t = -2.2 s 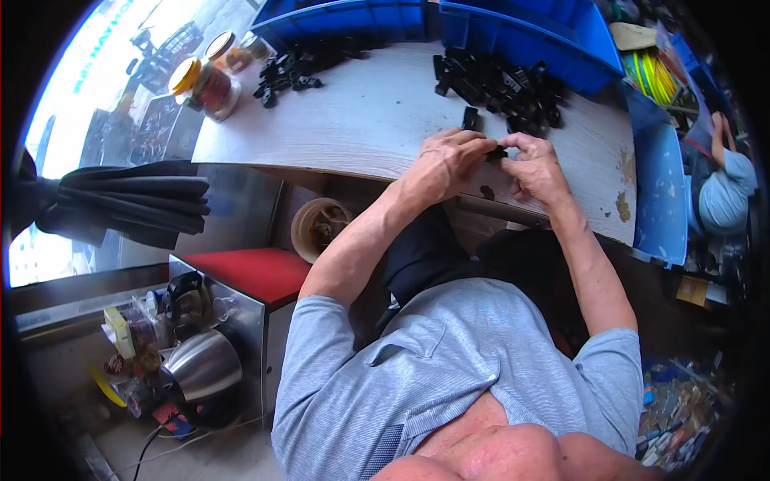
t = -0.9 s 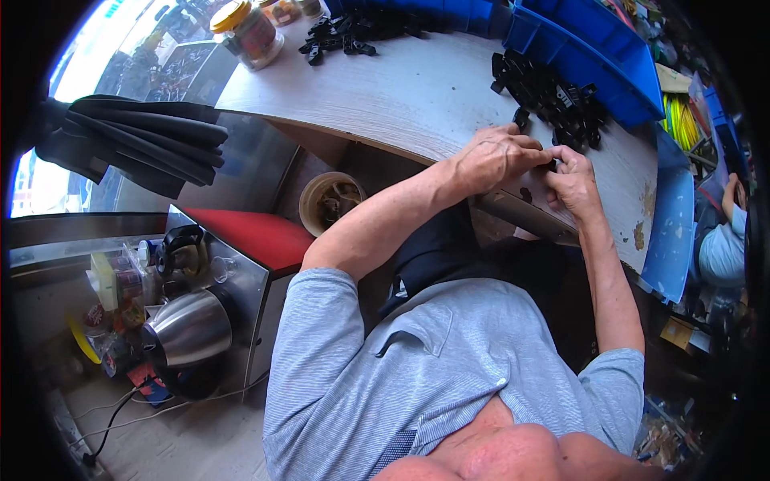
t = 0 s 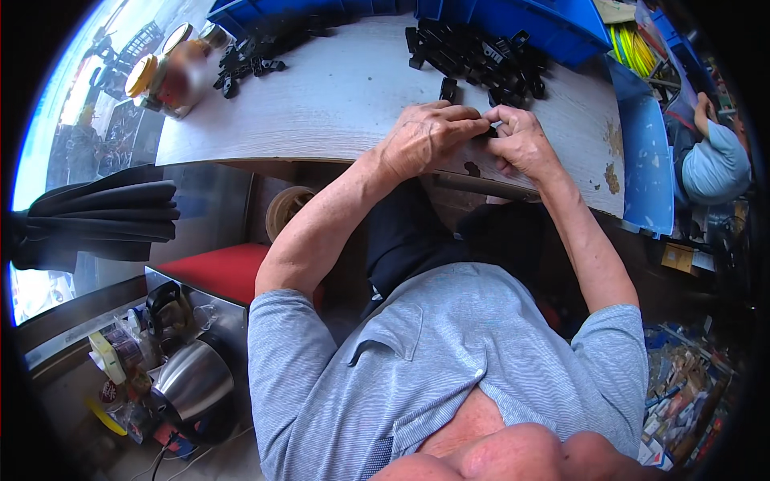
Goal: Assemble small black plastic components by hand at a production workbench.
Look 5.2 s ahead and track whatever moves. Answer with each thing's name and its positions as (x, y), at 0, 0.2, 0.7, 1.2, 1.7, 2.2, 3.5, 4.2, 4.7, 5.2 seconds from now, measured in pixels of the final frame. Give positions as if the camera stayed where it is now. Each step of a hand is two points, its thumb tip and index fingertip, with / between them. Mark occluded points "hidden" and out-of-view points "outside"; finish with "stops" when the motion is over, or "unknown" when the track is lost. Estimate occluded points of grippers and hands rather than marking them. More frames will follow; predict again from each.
black plastic housing: (491, 131) (497, 131) (493, 132) (479, 127) (585, 98) hidden hidden hidden hidden hidden
black plastic housing: hidden hidden hidden (503, 101) (503, 101) (503, 107) (505, 115) (535, 109) hidden hidden
small black plastic insert: hidden hidden hidden hidden (320, 94) (331, 68) hidden hidden hidden hidden
left hand: (464, 133)/(486, 123) (472, 137)/(495, 122) (467, 143)/(492, 121) (235, 79)/(226, 76) (315, 103)/(318, 82) (325, 70)/(318, 68) (479, 126)/(498, 112) (397, 72)/(402, 55) (291, 66)/(284, 58) (308, 78)/(312, 64)
right hand: (485, 145)/(481, 127) (488, 143)/(485, 127) (488, 141)/(484, 127) (478, 135)/(483, 125) (583, 103)/(586, 103) (513, 106)/(516, 112) (499, 128)/(486, 113) (531, 116)/(535, 104) (561, 99)/(562, 102) (454, 91)/(472, 98)

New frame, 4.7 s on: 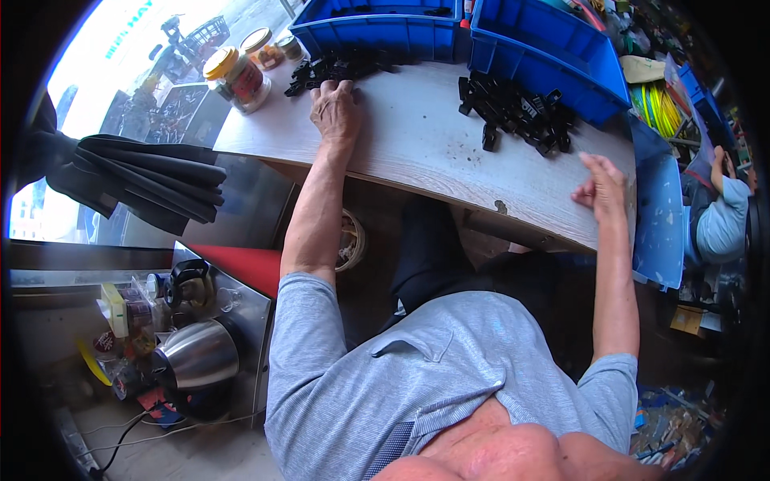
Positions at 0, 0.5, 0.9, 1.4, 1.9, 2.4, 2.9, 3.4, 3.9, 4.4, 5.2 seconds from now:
black plastic housing: (490, 137) (492, 137) (491, 136) (497, 141) (485, 140) (483, 145) (481, 145) (483, 146) (498, 150) (500, 152) hidden
small black plastic insert: hidden (381, 97) (382, 101) (382, 101) (382, 101) (382, 101) (384, 102) (405, 114) hidden hidden hidden
left hand: (355, 92)/(350, 83) (369, 106)/(375, 94) (470, 146)/(495, 125) (479, 152)/(495, 138) (479, 140)/(486, 131) (474, 152)/(482, 133) (382, 103)/(380, 92) (395, 124)/(402, 108) (474, 156)/(500, 143) (477, 167)/(506, 141) (374, 97)/(376, 81)
right hand: (583, 153)/(584, 157) (493, 138)/(508, 146) (488, 140)/(496, 143) (494, 149)/(498, 142) (492, 151)/(489, 141) (490, 145)/(490, 138) (482, 155)/(486, 142) (484, 157)/(487, 144) (493, 161)/(489, 148) (494, 159)/(494, 149) (599, 153)/(608, 142)

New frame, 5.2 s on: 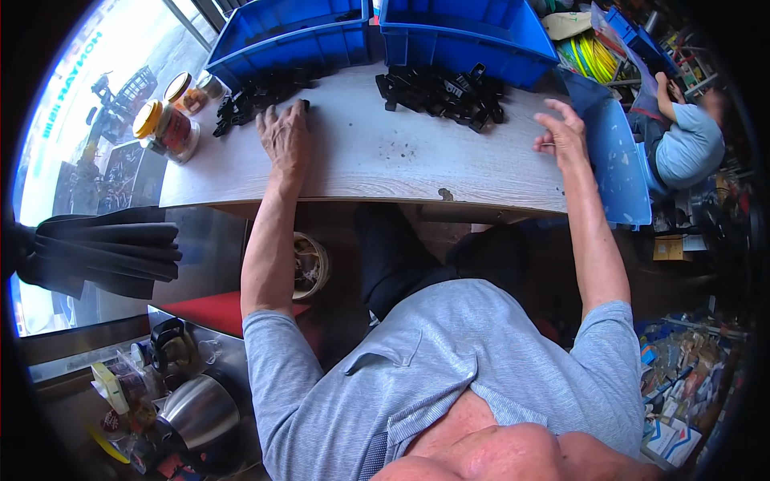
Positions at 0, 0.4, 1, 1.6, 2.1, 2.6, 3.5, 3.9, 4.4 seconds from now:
small black plastic insert: (303, 106) (371, 129) (463, 129) hidden hidden hidden hidden hidden hidden
small black plastic insert: (270, 117) (270, 117) (270, 117) (270, 117) (275, 108) (297, 106) (341, 104) (341, 104) (371, 109)
black plastic housing: (496, 113) (486, 119) (474, 143) (476, 146) (539, 109) hidden hidden hidden hidden
black plastic housing: hidden hidden (500, 112) (500, 112) (500, 112) (505, 114) (479, 143) (458, 142) (453, 140)
left hand: (301, 117)/(299, 100) (363, 143)/(365, 125) (457, 140)/(461, 124) (452, 163)/(469, 137) (274, 128)/(278, 106) (332, 125)/(343, 102) (454, 148)/(465, 126) (442, 133)/(440, 118) (368, 123)/(369, 102)
right hand: (536, 115)/(544, 102) (485, 134)/(482, 109) (474, 156)/(480, 140) (476, 155)/(473, 145) (535, 119)/(540, 120) (495, 121)/(509, 116) (486, 144)/(491, 155) (474, 137)/(478, 143) (457, 152)/(461, 138)

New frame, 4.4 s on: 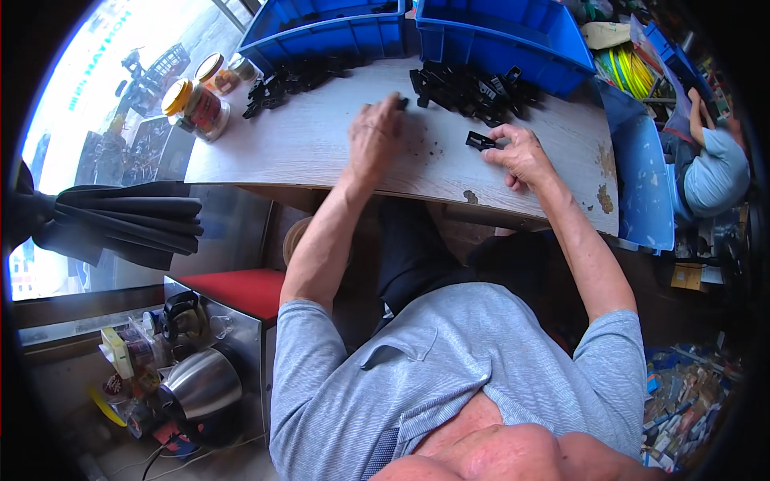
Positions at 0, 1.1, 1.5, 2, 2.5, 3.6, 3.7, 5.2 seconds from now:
black plastic housing: (481, 142) (494, 148) (567, 118) hidden hidden hidden hidden hidden
small black plastic insert: hidden hidden hidden (353, 87) (371, 93) hidden hidden hidden
black plastic housing: hidden hidden (492, 122) (493, 123) (491, 122) (489, 146) (489, 145) hidden
left hand: (397, 116)/(399, 96) (470, 156)/(490, 137) (321, 90)/(316, 76) (348, 96)/(349, 86) (365, 101)/(365, 88) (468, 154)/(484, 139) (467, 154)/(484, 138) (355, 83)/(351, 81)
right hand: (485, 154)/(490, 140) (495, 158)/(494, 146) (570, 123)/(572, 123) (501, 124)/(510, 120) (489, 130)/(498, 124) (488, 153)/(485, 139) (488, 153)/(485, 140) (516, 116)/(517, 119)

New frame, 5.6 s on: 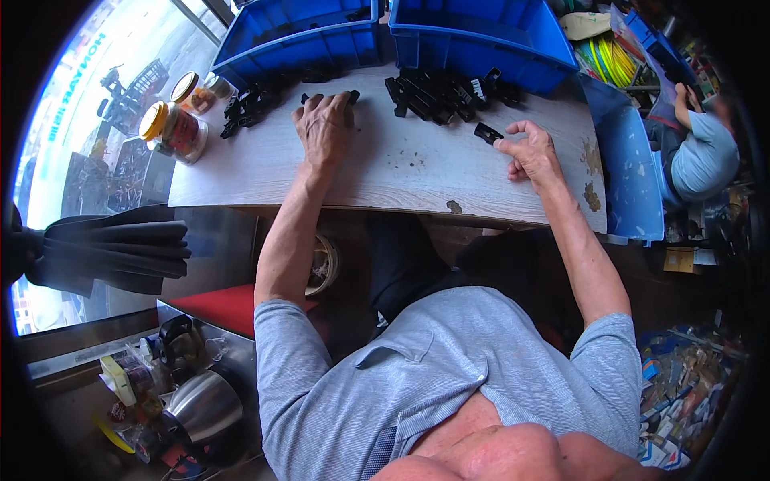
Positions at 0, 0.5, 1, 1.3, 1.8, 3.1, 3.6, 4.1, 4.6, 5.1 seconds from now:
black plastic housing: (487, 133) (480, 145) (485, 145) (483, 145) (545, 123) hidden hidden hidden hidden hidden
small black plastic insert: (306, 99) (306, 99) (306, 99) (306, 99) (310, 103) (385, 129) (477, 148) hidden hidden hidden
black plastic housing: hidden hidden hidden hidden hidden (504, 127) (481, 153) (487, 155) (477, 152) (478, 149)
left hand: (347, 106)/(347, 90) (462, 146)/(476, 131) (463, 153)/(485, 136) (461, 160)/(482, 139) (318, 98)/(305, 94) (379, 137)/(381, 120) (463, 153)/(476, 141) (463, 167)/(482, 148) (381, 100)/(389, 80) (326, 94)/(328, 74)
right hand: (496, 140)/(503, 134) (485, 153)/(481, 140) (487, 156)/(480, 139) (482, 157)/(476, 142) (549, 130)/(551, 127) (505, 134)/(510, 128) (486, 162)/(479, 146) (488, 167)/(481, 152) (482, 164)/(485, 152) (481, 159)/(487, 149)

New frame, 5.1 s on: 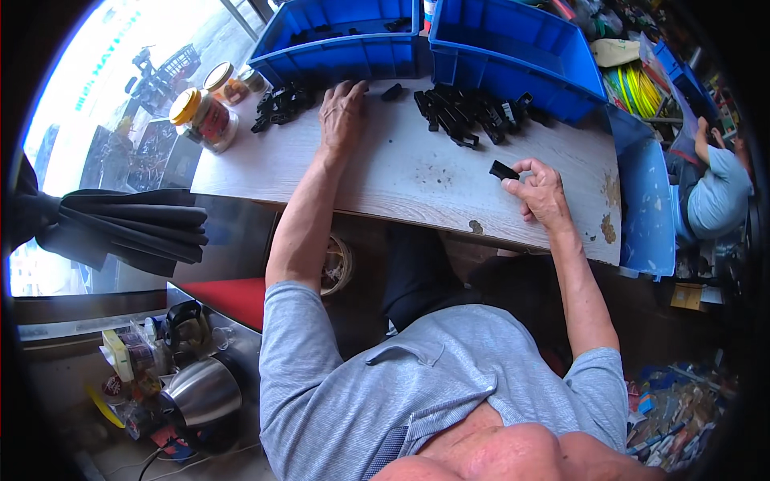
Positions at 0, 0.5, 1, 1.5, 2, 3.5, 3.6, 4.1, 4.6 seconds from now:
black plastic housing: (504, 172) (530, 162) (611, 151) hidden hidden hidden hidden hidden hidden
small black plastic insert: hidden (359, 114) (353, 114) (375, 117) (370, 113) (491, 160) (498, 163) hidden hidden
black plastic housing: (540, 117) (540, 117) (540, 117) (540, 116) (532, 137) (498, 171) (504, 173) (507, 173) (510, 176)
left hand: (361, 101)/(365, 81) (357, 119)/(352, 111) (350, 119)/(347, 117) (368, 126)/(367, 109) (367, 123)/(364, 111) (478, 162)/(487, 148) (483, 164)/(493, 152) (489, 178)/(508, 162) (481, 186)/(507, 163)
right hand: (506, 181)/(512, 172) (531, 170)/(536, 165) (598, 151)/(602, 153) (538, 119)/(547, 114) (530, 144)/(537, 148) (503, 179)/(503, 166) stops

